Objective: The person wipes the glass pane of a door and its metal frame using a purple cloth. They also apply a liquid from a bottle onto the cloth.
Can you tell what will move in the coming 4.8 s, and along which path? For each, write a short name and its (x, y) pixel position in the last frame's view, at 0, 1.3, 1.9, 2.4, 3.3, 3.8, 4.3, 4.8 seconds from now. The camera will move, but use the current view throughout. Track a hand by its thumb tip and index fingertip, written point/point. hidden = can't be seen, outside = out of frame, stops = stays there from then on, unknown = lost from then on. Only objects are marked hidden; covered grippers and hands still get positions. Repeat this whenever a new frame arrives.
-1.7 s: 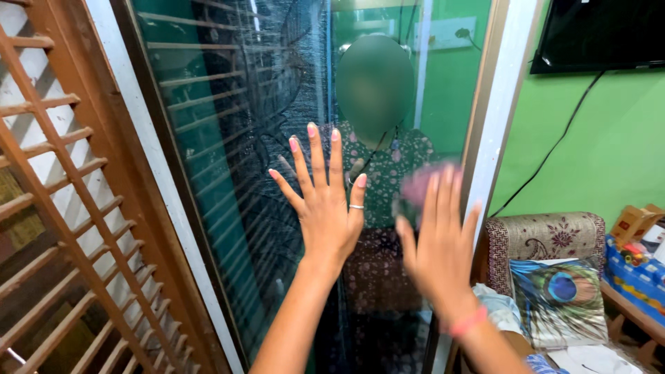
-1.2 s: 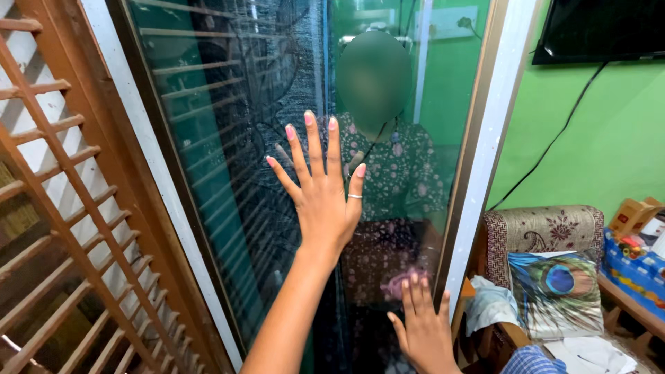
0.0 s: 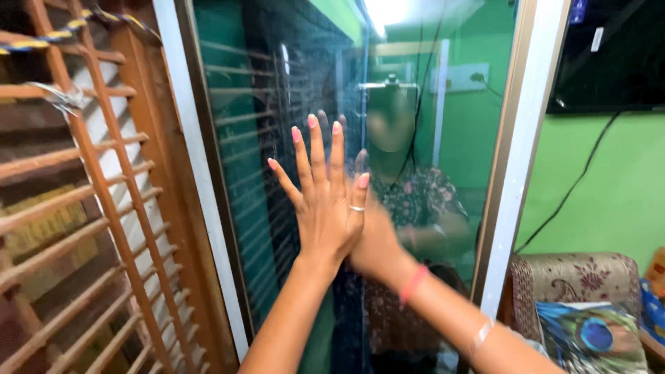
left hand: (367, 174)/(333, 125) (357, 51)/outside outside outside outside outside outside outside
right hand: (341, 215)/(340, 181) (317, 65)/outside outside outside outside (547, 2)/outside outside outside

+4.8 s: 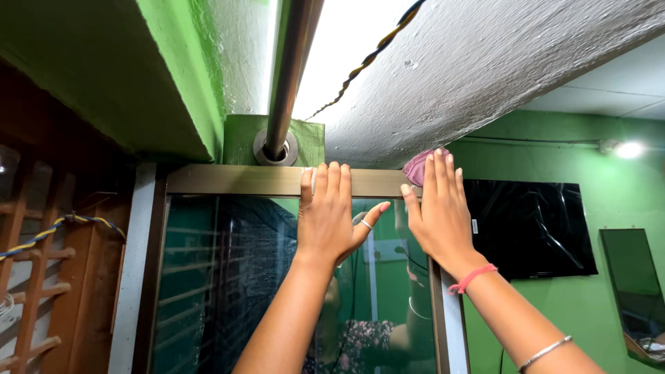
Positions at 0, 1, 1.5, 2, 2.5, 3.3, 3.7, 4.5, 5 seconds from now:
purple cloth: (424, 167) (441, 304) (434, 228) (441, 201) (448, 300) outside (459, 231) (469, 322) (458, 215)
left hand: (385, 204)/(339, 163) (388, 215)/(343, 168) (383, 211)/(344, 174) (389, 207)/(351, 172) (387, 209)/(354, 175) (384, 211)/(354, 179) stops
right hand: (407, 193)/(435, 158) (428, 340)/(452, 289) (423, 268)/(445, 222) (427, 239)/(451, 195) (433, 327)/(461, 278) outside/(466, 359) (450, 256)/(469, 225) (456, 358)/(485, 311) (448, 244)/(471, 208)

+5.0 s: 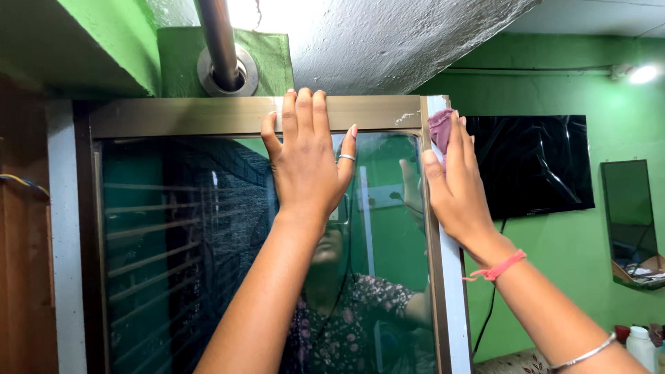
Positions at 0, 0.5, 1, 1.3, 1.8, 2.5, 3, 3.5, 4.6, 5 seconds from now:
purple cloth: (441, 129) (458, 341) (396, 95) (369, 116) (321, 154) hidden hidden (236, 199) (351, 192) outside
left hand: (352, 129)/(314, 92) (354, 130)/(313, 88) (322, 101)/(304, 51) (306, 107)/(291, 60) (173, 162)/(160, 120) (35, 191)/(49, 158) (44, 177)/(82, 165) (141, 193)/(176, 189) (249, 269)/(203, 218) (256, 275)/(210, 222)
right hand: (429, 162)/(456, 120) (437, 357)/(469, 304) (356, 123)/(413, 73) (262, 212)/(269, 157) (274, 186)/(324, 138) outside/(145, 365) (148, 373)/(142, 348) (241, 266)/(241, 214) (340, 239)/(365, 188) (380, 371)/(389, 338)

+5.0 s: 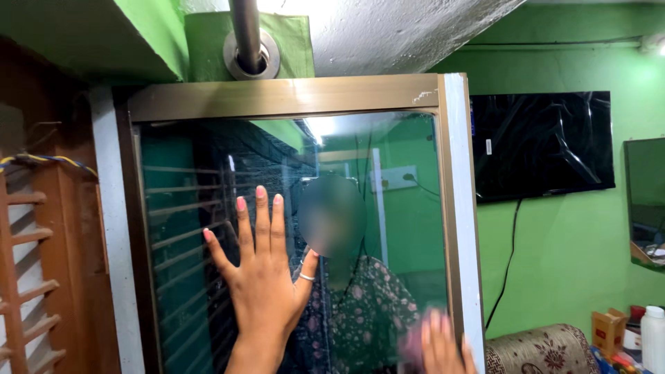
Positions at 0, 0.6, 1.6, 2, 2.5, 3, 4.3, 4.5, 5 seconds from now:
purple cloth: (421, 338) (324, 315) (407, 147) (414, 358) (415, 245) (400, 184) (313, 184) (281, 237) (228, 207)
left hand: (317, 244)/(273, 196) (308, 246)/(269, 199) (304, 255)/(273, 200) (309, 253)/(274, 201) (307, 251)/(272, 202) (311, 252)/(272, 203) (291, 262)/(260, 212) (262, 274)/(234, 221) (175, 305)/(156, 254)
right hand: (423, 332)/(432, 303) (342, 340)/(326, 301) (398, 192)/(410, 142) outside/(413, 331) (400, 294)/(427, 239) (385, 228)/(413, 179) (340, 231)/(309, 193) (310, 277)/(285, 229) (255, 239)/(227, 194)

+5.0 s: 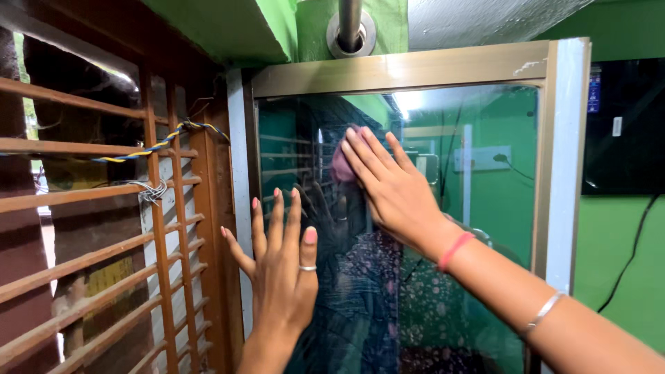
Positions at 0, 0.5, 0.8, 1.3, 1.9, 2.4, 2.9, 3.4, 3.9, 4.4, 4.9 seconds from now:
purple cloth: (346, 161) (305, 180) (285, 190) (344, 158) (376, 274) (425, 246) (481, 214) (503, 219) outside (503, 287) (476, 174)
left hand: (309, 232)/(292, 193) (340, 283)/(313, 239) (338, 290)/(304, 243) (360, 302)/(329, 254) (385, 297)/(354, 254) (397, 293)/(365, 256) (389, 289)/(357, 252) (395, 292)/(365, 254) (394, 292)/(362, 255) (395, 293)/(365, 255) (387, 301)/(355, 260)
right hand: (366, 192)/(346, 150) (327, 319)/(311, 289) (298, 233)/(287, 192) (371, 193)/(351, 158) (424, 294)/(384, 269) outside (475, 257)/(493, 216) (481, 260)/(517, 220) outside (481, 318)/(517, 279) (464, 212)/(487, 170)

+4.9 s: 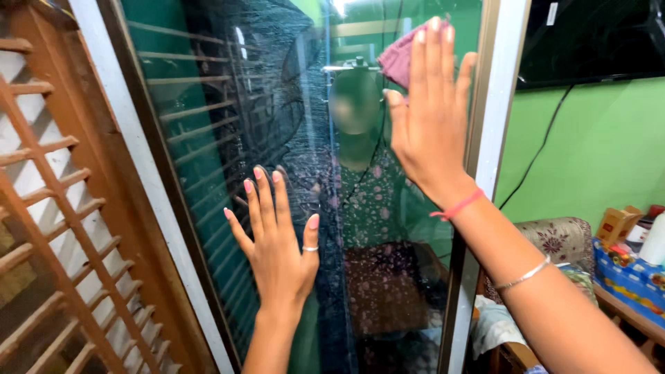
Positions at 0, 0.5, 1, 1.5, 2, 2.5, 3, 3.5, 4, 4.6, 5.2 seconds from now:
purple cloth: (407, 56) (322, 242) (250, 185) (154, 108) (133, 180) (100, 120) (59, 45) outside (39, 107) outside outside
left hand: (314, 216)/(274, 176) (269, 235)/(229, 189) (241, 246)/(208, 200) (226, 277)/(193, 232) (189, 297)/(159, 249) (148, 306)/(117, 250) (157, 253)/(113, 174) (151, 240)/(101, 158) (146, 227)/(97, 146) (73, 116)/outside (103, 122)/outside
right hand: (394, 107)/(420, 51) (360, 248)/(321, 232) (291, 306)/(258, 284) (198, 150)/(158, 100) (175, 209)/(141, 181) (202, 284)/(179, 273) (163, 243)/(118, 220) (83, 7)/outside (102, 140)/(20, 87) (83, 133)/outside outside

